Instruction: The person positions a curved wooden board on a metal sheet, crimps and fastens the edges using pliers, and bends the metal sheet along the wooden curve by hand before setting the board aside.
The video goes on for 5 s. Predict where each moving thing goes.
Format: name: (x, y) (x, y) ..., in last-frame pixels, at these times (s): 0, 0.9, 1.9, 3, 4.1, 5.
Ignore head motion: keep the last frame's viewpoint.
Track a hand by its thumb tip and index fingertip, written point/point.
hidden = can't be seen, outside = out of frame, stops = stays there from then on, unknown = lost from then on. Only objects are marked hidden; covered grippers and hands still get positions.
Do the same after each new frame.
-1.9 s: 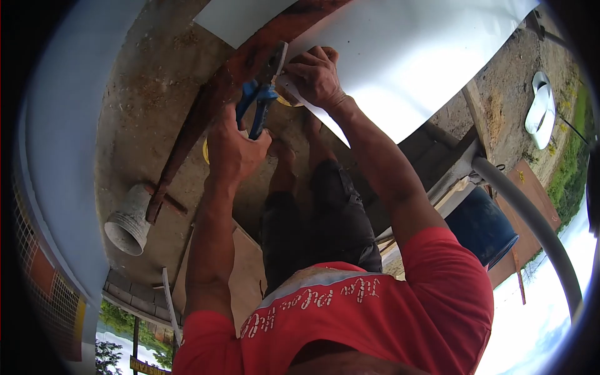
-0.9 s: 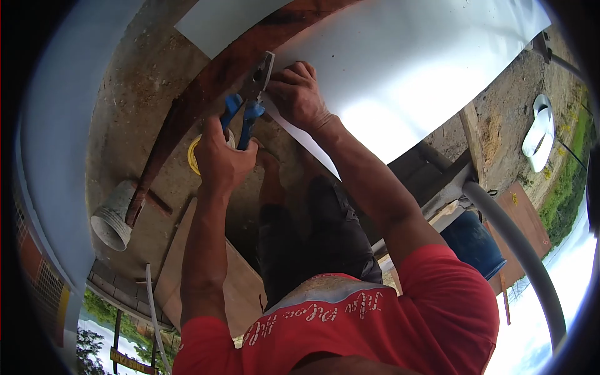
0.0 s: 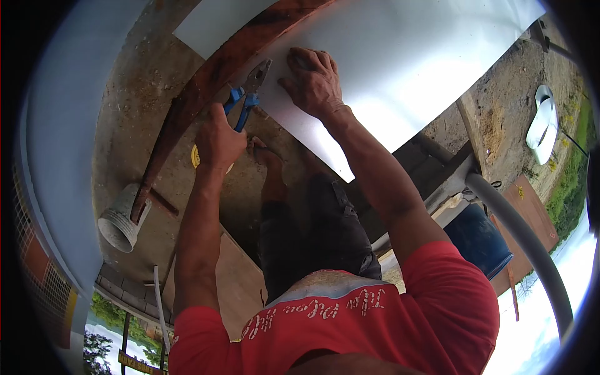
blue-handled pliers: (247, 94) (150, 102) (197, 128) (403, 249) (427, 231) (427, 231)
long reddish wooden board: (242, 49) (253, 38) (313, 60) (409, 14) (409, 14) (321, 46)
left hand: (237, 129)/(221, 112) (161, 121)/(160, 115) (211, 148)/(201, 146) (243, 253)/(237, 230) (242, 268)/(227, 262) (270, 301)/(273, 301)
right hand: (285, 82)/(289, 59) (289, 46)/(310, 27) (320, 60)/(342, 51) (398, 252)/(401, 253) (389, 235)/(396, 227) (207, 208)/(199, 191)

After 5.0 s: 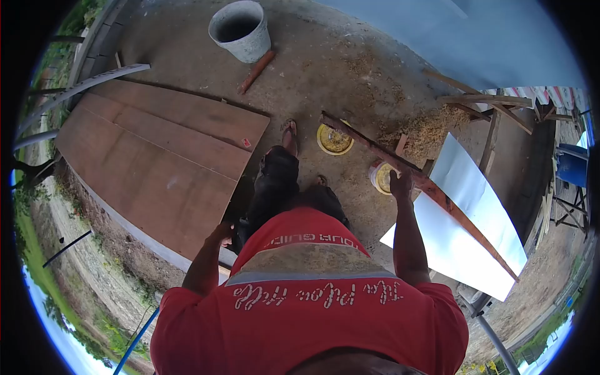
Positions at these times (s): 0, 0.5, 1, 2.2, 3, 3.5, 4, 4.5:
short wooden block: (257, 71) (257, 71) (258, 71) (433, 31) (502, 92) (535, 157) (536, 214) (532, 209)
long reddish wooden board: (441, 199) (426, 197) (423, 195) (401, 246) stops
left hand: (236, 231)/(234, 234) (244, 99)/(236, 95) (253, 81)/(247, 77) (412, 6)/(414, 17) (504, 76)/(499, 81) (549, 156)/(540, 152) (545, 215)/(538, 213) (540, 205)/(533, 208)
right hand: (392, 171)/(397, 164) (352, 132)/(362, 130) (350, 118)/(359, 123) (408, 69)/(403, 73) (490, 209)/(487, 221) (479, 231)/(475, 246) stops

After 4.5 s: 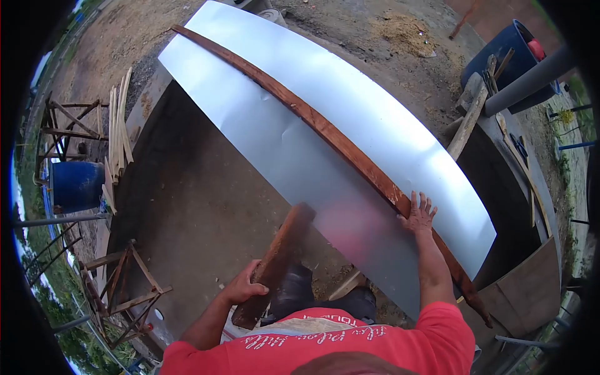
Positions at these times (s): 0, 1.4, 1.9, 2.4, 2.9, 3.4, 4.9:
short wooden block: (277, 262) (201, 109) (268, 59) (274, 60) (199, 54) (155, 92) (158, 75)
long reddish wooden board: (333, 136) (333, 136) (333, 136) (267, 92) (274, 94) (218, 50) hidden
left hand: (266, 290)/(266, 261) (193, 127)/(194, 112) (262, 68)/(263, 59) (263, 69)/(265, 59) (182, 65)/(191, 57) (156, 92)/(153, 96) unknown
right hand: (398, 216)/(412, 189) (321, 145)/(341, 126) (341, 65)/(356, 55) (278, 81)/(292, 78) (286, 81)/(299, 77) (194, 43)/(203, 33) unknown

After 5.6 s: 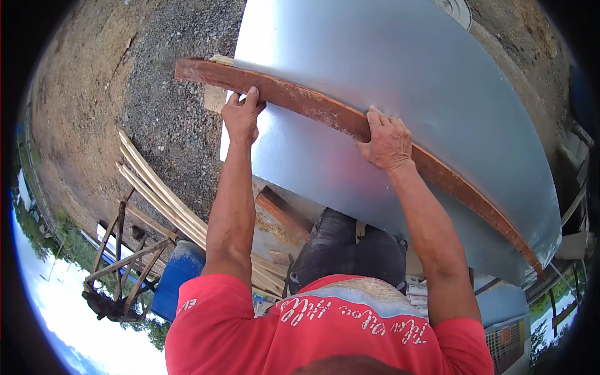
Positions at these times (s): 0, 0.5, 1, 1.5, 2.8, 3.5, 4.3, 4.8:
short wooden block: (282, 212) (282, 212) (282, 212) (282, 212) (306, 261) (448, 326) (492, 315) (493, 325)
long reddish wooden board: (398, 148) (396, 147) (390, 143) (391, 145) (507, 117) stops
left hand: (255, 87)/(251, 86) (255, 90)/(250, 85) (255, 91)/(251, 86) (256, 89)/(251, 86) (314, 260)/(303, 251) (440, 336)/(442, 320) (490, 320)/(492, 309) (484, 330)/(488, 316)
right hand: (361, 140)/(371, 118) (361, 139)/(370, 118) (361, 140)/(370, 117) (359, 138)/(369, 115) (414, 255)/(425, 238) (412, 303)/(412, 299) (452, 306)/(451, 302) (475, 293)/(476, 289)

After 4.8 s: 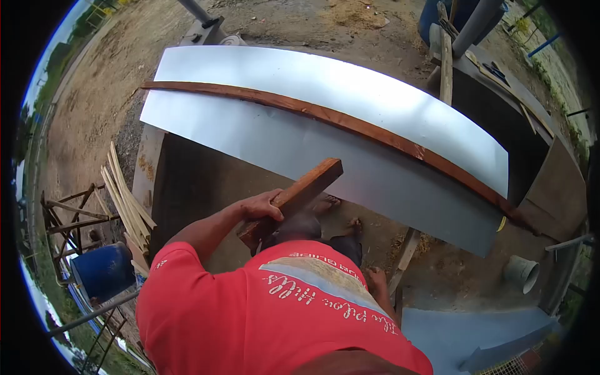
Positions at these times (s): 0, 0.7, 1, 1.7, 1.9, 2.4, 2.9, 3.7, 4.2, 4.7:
short wooden block: (294, 200) (180, 252) (131, 225) (125, 195) (126, 172) (142, 157) hidden hidden hidden hidden
left hand: (282, 219)/(290, 199) (197, 266)/(199, 253) (149, 245)/(152, 230) (139, 208)/(138, 205) (139, 184)/(138, 181) (152, 157)/(149, 154) (205, 180)/(208, 171) (277, 207)/(272, 210) (326, 249)/(319, 245) (357, 229)/(358, 228)
right hand: (367, 270)/(371, 269) (326, 203)/(332, 197) (266, 180)/(274, 173) (178, 137)/(185, 132) (183, 140)/(193, 135) (218, 268)/(223, 272) (241, 295)/(242, 294) (286, 276)/(284, 276) (324, 299)/(318, 297) (366, 343)/(364, 342)

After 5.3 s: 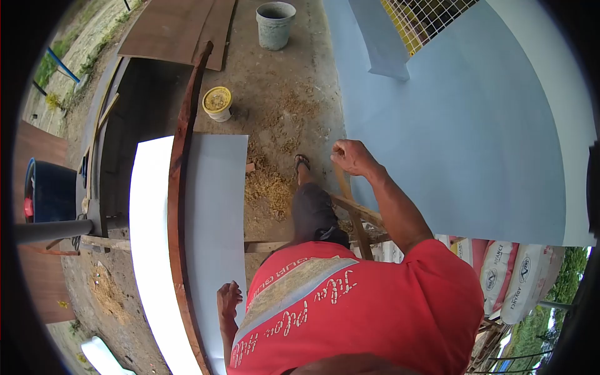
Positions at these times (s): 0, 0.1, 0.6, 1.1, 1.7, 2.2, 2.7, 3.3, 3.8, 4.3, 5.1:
blue-handled pliers: (83, 169) (83, 169) (83, 169) (83, 169) (83, 169) (83, 169) (83, 169) (81, 170) (141, 85) (242, 30) (366, 99)
left hand: (239, 288)/(236, 289) (251, 235)/(250, 242) (236, 120)/(232, 131) (249, 129)/(252, 130) (186, 44)/(188, 50) (216, 49)/(220, 52) (234, 40)/(239, 40) (202, 28)/(206, 30) (241, 15)/(246, 19) (256, 7)/(255, 15) (358, 97)/(361, 102)
right hand: (333, 159)/(335, 151) (345, 79)/(350, 69) (352, 37)/(363, 25) (346, 41)/(347, 24) (275, 4)/(276, 6) (169, 25)/(166, 28) (86, 145)/(82, 148) (87, 163)/(86, 164) (147, 76)/(148, 77) (236, 17)/(236, 25) (276, 104)/(275, 102)

